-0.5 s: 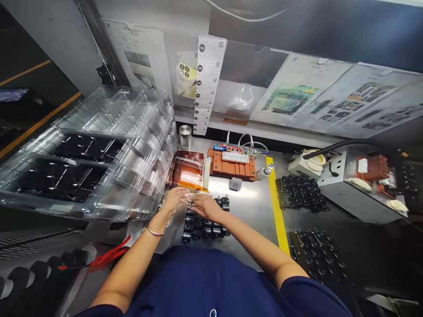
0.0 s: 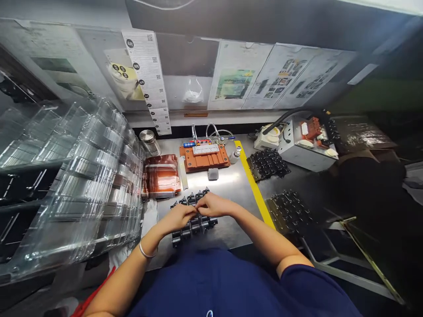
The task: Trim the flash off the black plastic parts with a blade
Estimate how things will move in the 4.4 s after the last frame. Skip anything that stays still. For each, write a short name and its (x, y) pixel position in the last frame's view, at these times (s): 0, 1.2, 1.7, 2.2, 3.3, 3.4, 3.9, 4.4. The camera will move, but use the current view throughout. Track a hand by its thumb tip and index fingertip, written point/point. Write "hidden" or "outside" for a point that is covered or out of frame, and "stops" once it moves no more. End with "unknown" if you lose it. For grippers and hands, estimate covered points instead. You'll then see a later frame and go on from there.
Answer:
amber film strip: hidden (224, 172) (217, 155) (207, 149) stops
left hand: (193, 214)/(194, 221) (231, 140)/(233, 141) (223, 148)/(223, 155) (197, 151)/(194, 153) (197, 151)/(194, 152) (197, 151)/(194, 152) (198, 152)/(195, 153) (194, 151)/(192, 155)
right hand: (198, 212)/(196, 216) (233, 176)/(232, 180) (229, 154)/(228, 156) (218, 150)/(221, 152) (219, 151)/(222, 151) (219, 151)/(222, 151) (218, 151)/(222, 152) (209, 212)/(210, 201)

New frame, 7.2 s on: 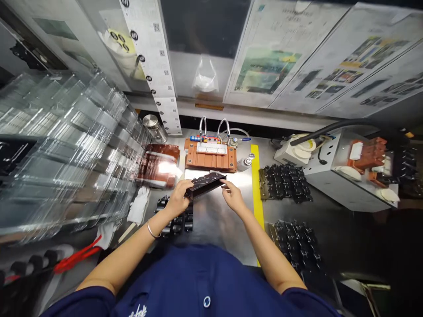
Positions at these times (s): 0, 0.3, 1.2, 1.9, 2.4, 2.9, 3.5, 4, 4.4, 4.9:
amber film strip: hidden hidden hidden hidden hidden hidden hidden (146, 178) (144, 174) (136, 183)
long black plastic part: (206, 184) (192, 194) (65, 110) stops
left hand: (188, 194)/(193, 186) (170, 211)/(179, 208) (119, 201)/(126, 183) (250, 241)/(242, 230) (241, 243)/(232, 234) (150, 201)/(149, 188) (141, 196)/(145, 184) (145, 183)/(145, 185) (145, 187)/(146, 185) (149, 195)/(152, 198)
right hand: (224, 190)/(219, 183) (178, 230)/(174, 220) (154, 189)/(153, 185) unknown

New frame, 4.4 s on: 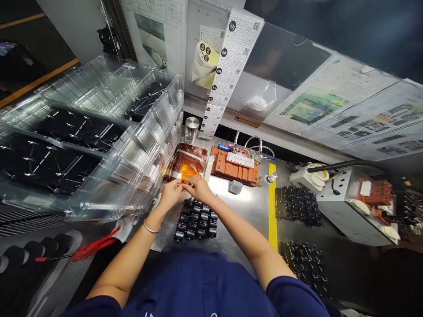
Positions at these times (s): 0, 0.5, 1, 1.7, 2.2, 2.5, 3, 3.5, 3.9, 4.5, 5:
amber film strip: (188, 173) (191, 181) (239, 188) (265, 191) (257, 175) (245, 164) (243, 161) (244, 160) (242, 161) (242, 161) hidden
long black plastic part: (213, 221) (213, 221) (213, 221) (213, 221) (213, 221) (213, 221) (213, 221) (213, 221) (214, 216) (237, 173) (241, 164)
left hand: (184, 184)/(184, 183) (197, 194)/(198, 197) (175, 178)/(175, 178) unknown
right hand: (184, 184)/(182, 181) (197, 193)/(198, 195) (255, 193)/(253, 196) (272, 196)/(268, 198) (270, 177)/(268, 178) (258, 168)/(258, 170) (254, 167)/(256, 169) (253, 167)/(257, 172) (211, 223)/(214, 208) (242, 177)/(240, 171) (275, 160)/(272, 160)

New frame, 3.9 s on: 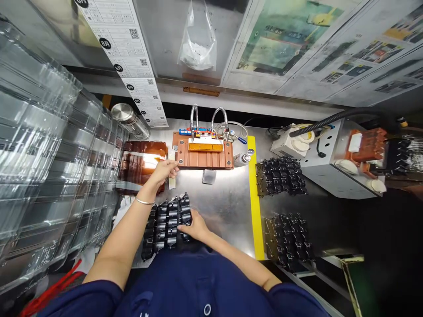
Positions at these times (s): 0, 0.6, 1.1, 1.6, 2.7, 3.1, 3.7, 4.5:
amber film strip: hidden hidden hidden hidden hidden hidden (125, 193) (139, 209)
long black plastic part: (186, 216) (204, 162) (209, 148) (208, 147) (106, 211) outside outside outside
blue-handled valve lever: (242, 140) (242, 140) (248, 131) (245, 132) (241, 131) stops
left hand: (179, 160)/(176, 164) (199, 164)/(203, 160) (198, 156)/(204, 151) (200, 155)/(203, 152) (33, 273)/(12, 268) outside (112, 196)/(120, 195) (132, 226)/(142, 223)
right hand: (178, 229)/(184, 209) (209, 165)/(206, 159) (248, 133)/(245, 133) (244, 135)/(243, 134) (159, 259)/(152, 241) (132, 206)/(129, 190) (132, 201)/(132, 195) (138, 220)/(138, 224)

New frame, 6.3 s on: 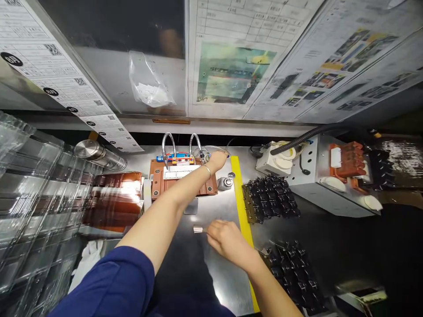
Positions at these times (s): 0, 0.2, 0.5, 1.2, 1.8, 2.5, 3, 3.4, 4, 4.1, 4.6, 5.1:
amber film strip: (198, 230) (194, 227) (189, 186) (181, 174) (180, 174) (179, 177) hidden hidden hidden hidden hidden hidden
long black plastic part: (146, 271) (146, 271) (146, 271) (146, 271) (146, 271) (174, 197) (188, 174) (188, 175) (185, 173) (186, 183) (168, 242) hidden
left hand: (227, 159)/(229, 162) (225, 165)/(227, 168) (179, 191)/(176, 191) (167, 175)/(162, 178) (168, 177)/(163, 178) (149, 194)/(153, 192) (170, 184)/(179, 178) (175, 184)/(179, 178) (172, 180)/(165, 175) (172, 190)/(164, 183) (110, 308)/(120, 305) unknown
right hand: (208, 234)/(206, 237) (206, 227)/(202, 232) (209, 181)/(210, 182) (200, 177)/(203, 178) (199, 180)/(203, 184) (183, 205)/(179, 193) (222, 165)/(221, 161) (223, 153)/(219, 153) (199, 178)/(201, 170) (197, 189)/(202, 175) (154, 289)/(149, 274) outside/(125, 293)

